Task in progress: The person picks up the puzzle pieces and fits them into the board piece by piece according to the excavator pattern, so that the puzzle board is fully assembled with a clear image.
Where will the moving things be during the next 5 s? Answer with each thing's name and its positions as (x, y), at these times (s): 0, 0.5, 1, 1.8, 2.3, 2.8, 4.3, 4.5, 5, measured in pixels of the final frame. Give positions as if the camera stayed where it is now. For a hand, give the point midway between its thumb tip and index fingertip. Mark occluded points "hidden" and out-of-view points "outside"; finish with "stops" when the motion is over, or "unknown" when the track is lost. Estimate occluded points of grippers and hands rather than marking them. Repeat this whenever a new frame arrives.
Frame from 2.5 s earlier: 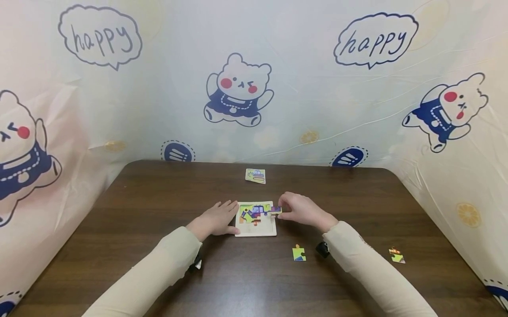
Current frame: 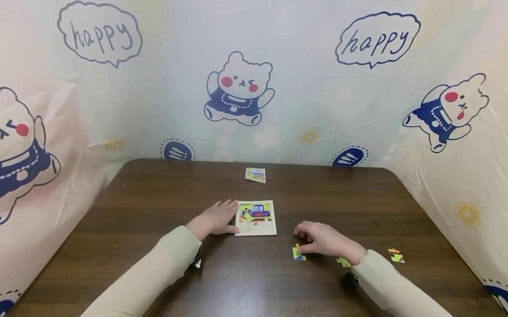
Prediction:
green puzzle piece with blue triangle: (298, 254) (299, 254) (297, 251) (261, 225) (248, 227) stops
right hand: (289, 245) (297, 257) (294, 253) (258, 227) (245, 229) (243, 230) (271, 224) (290, 227) (328, 252)

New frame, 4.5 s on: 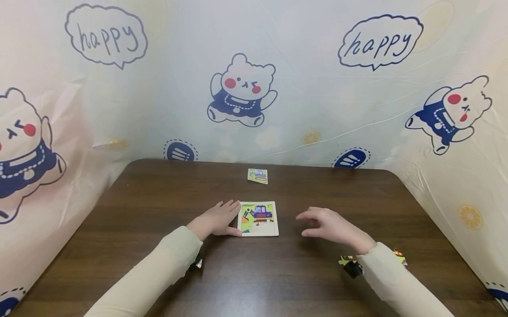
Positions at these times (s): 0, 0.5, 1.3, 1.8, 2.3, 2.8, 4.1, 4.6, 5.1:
lime green puzzle piece with side tabs: (346, 260) (346, 260) (346, 258) (319, 229) (288, 216) (264, 223) (258, 227) stops
right hand: (292, 228) (330, 254) (341, 260) (316, 233) (284, 220) (260, 225) (250, 231) stops

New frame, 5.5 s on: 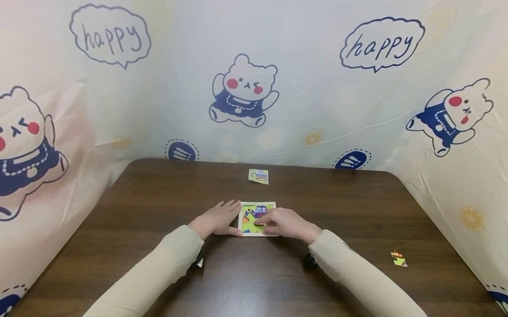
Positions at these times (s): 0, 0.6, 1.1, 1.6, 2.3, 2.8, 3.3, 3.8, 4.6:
green puzzle piece with orange track: (398, 259) (398, 259) (398, 259) (398, 258) (396, 256) (364, 233) (327, 220) (295, 218) (271, 227)
right hand: (252, 229) (321, 222) (365, 237) (393, 261) (392, 258) (360, 236) (322, 222) (290, 219) (265, 226)

